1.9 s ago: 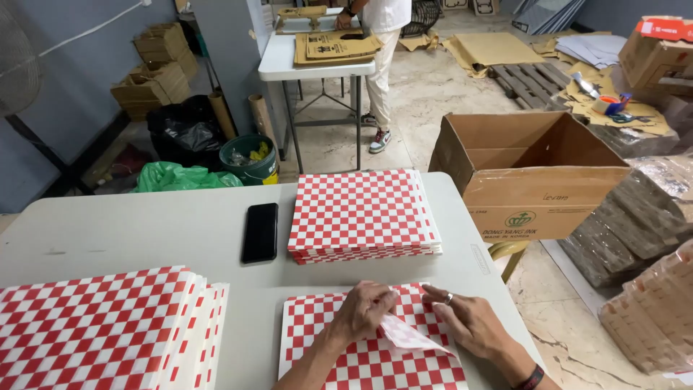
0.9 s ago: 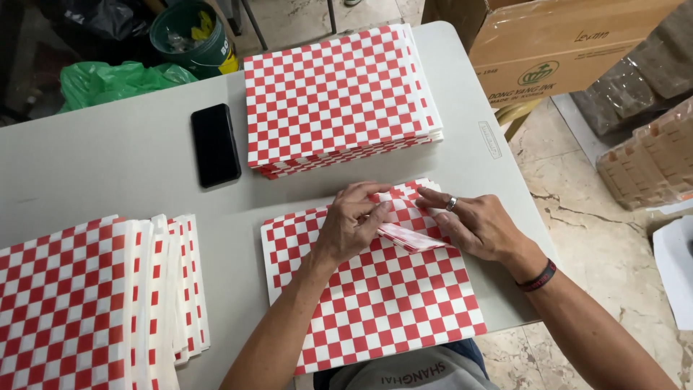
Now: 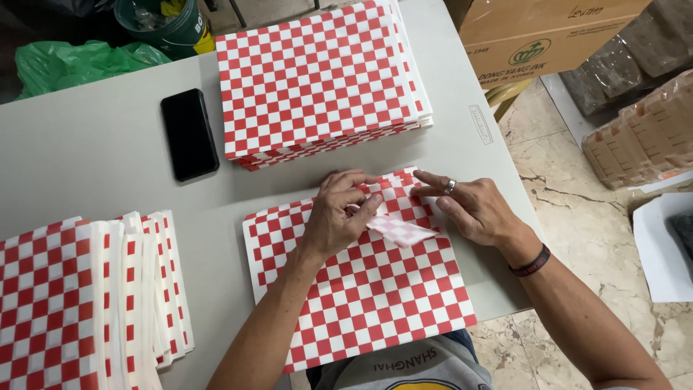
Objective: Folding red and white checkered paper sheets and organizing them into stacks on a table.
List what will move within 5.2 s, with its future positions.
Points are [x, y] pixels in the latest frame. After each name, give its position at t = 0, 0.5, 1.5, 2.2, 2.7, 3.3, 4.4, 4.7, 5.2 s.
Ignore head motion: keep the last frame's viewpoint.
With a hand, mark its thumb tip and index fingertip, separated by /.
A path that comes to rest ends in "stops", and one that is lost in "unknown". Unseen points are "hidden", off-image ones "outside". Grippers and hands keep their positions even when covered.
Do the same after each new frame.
left hand: [381, 197]/[372, 214] [377, 201]/[372, 203] [372, 193]/[367, 196] [378, 198]/[366, 199] [376, 197]/[369, 200] [378, 193]/[363, 219] [382, 197]/[365, 215] [376, 190]/[366, 207] [382, 198]/[364, 215]
right hand: [441, 199]/[415, 171] [471, 189]/[441, 158] [461, 192]/[432, 162] [465, 187]/[442, 162] [439, 191]/[420, 166] [453, 189]/[425, 165] [442, 203]/[413, 173] [461, 191]/[432, 161] [441, 205]/[413, 174]

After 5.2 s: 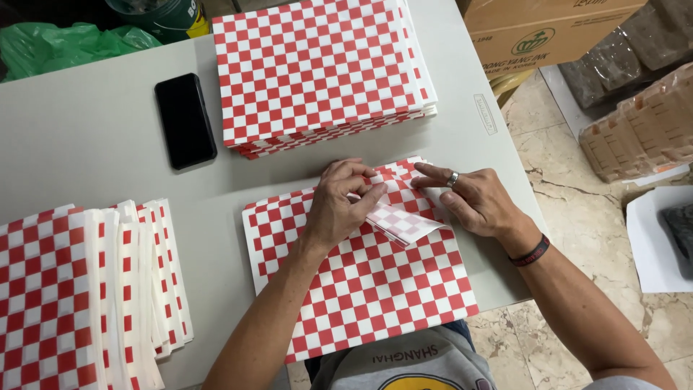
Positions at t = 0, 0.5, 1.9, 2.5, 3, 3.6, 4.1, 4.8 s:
left hand: [385, 188]/[367, 205] [383, 183]/[370, 205] [385, 186]/[367, 205] [385, 185]/[371, 188] [383, 186]/[366, 203] [382, 184]/[365, 204] [381, 183]/[368, 195] [383, 187]/[368, 203]
right hand: [446, 195]/[417, 164] [456, 183]/[428, 155] [451, 191]/[421, 158] [471, 187]/[439, 150] [443, 195]/[416, 161] [456, 181]/[428, 153] [468, 181]/[439, 148] [450, 191]/[422, 159]

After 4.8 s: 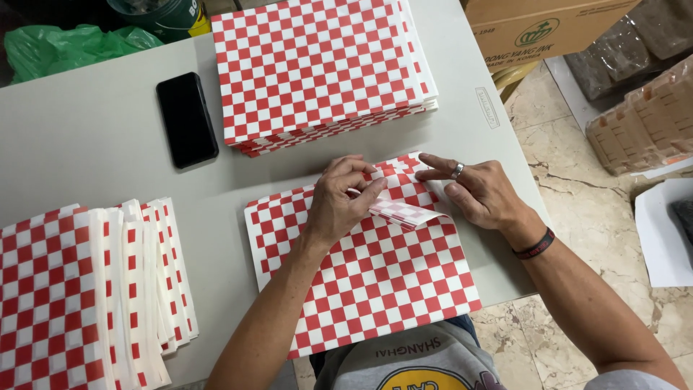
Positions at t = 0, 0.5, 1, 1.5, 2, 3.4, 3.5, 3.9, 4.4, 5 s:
left hand: [384, 183]/[368, 200] [386, 193]/[376, 183] [383, 193]/[381, 190] [364, 174]/[365, 204] [385, 190]/[372, 199] [387, 180]/[369, 204] [388, 185]/[369, 202] [386, 186]/[368, 199] [387, 184]/[367, 202] [384, 178]/[369, 201]
right hand: [451, 186]/[422, 154] [450, 182]/[438, 141] [448, 176]/[428, 176] [467, 166]/[441, 148] [448, 181]/[421, 157] [461, 172]/[433, 147] [455, 172]/[428, 149] [453, 180]/[425, 154] [452, 175]/[424, 151] [456, 172]/[429, 147]

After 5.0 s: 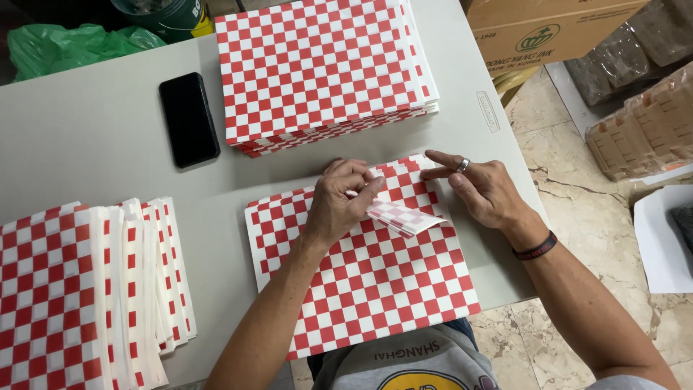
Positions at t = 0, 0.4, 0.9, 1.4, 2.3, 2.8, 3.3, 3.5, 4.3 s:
right hand: [456, 175]/[429, 150] [450, 187]/[423, 159] [455, 175]/[429, 150] [445, 189]/[416, 161] [457, 182]/[429, 154] [452, 176]/[424, 153] [465, 173]/[437, 145] [452, 176]/[423, 154] [455, 172]/[427, 151]

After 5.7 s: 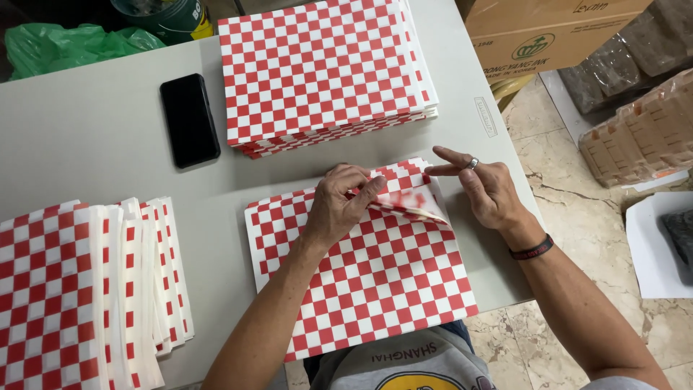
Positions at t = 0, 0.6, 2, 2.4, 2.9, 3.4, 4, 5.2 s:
left hand: [383, 181]/[372, 200] [389, 190]/[371, 204] [374, 188]/[370, 199] [381, 188]/[367, 203] [389, 194]/[375, 177] [387, 191]/[371, 203] stops
right hand: [465, 171]/[436, 147] [449, 178]/[420, 157] [465, 174]/[440, 148] [455, 176]/[428, 157] [471, 175]/[442, 144] [448, 185]/[422, 158] [458, 175]/[429, 153] [457, 173]/[430, 152]

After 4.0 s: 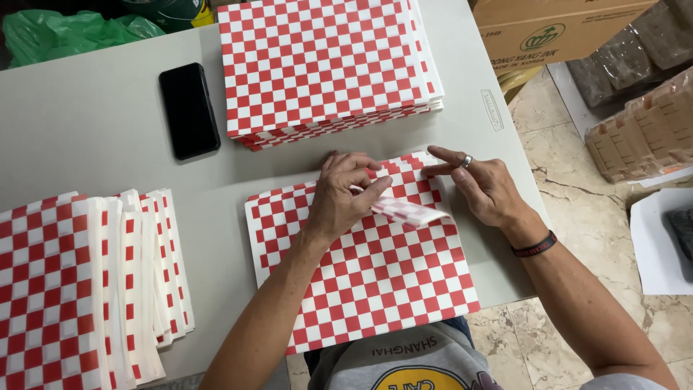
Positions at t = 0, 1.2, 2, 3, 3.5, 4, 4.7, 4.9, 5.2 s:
left hand: [390, 182]/[369, 198] [390, 187]/[370, 198] [389, 185]/[373, 194] [390, 184]/[378, 186] [393, 184]/[372, 198] [388, 182]/[377, 170] [389, 179]/[371, 196] stops
right hand: [462, 170]/[433, 147] [461, 168]/[433, 146] [462, 178]/[435, 148] [468, 170]/[441, 139] [460, 169]/[433, 146] [475, 169]/[448, 138] [449, 174]/[422, 151] [451, 180]/[421, 155] [465, 169]/[437, 144]

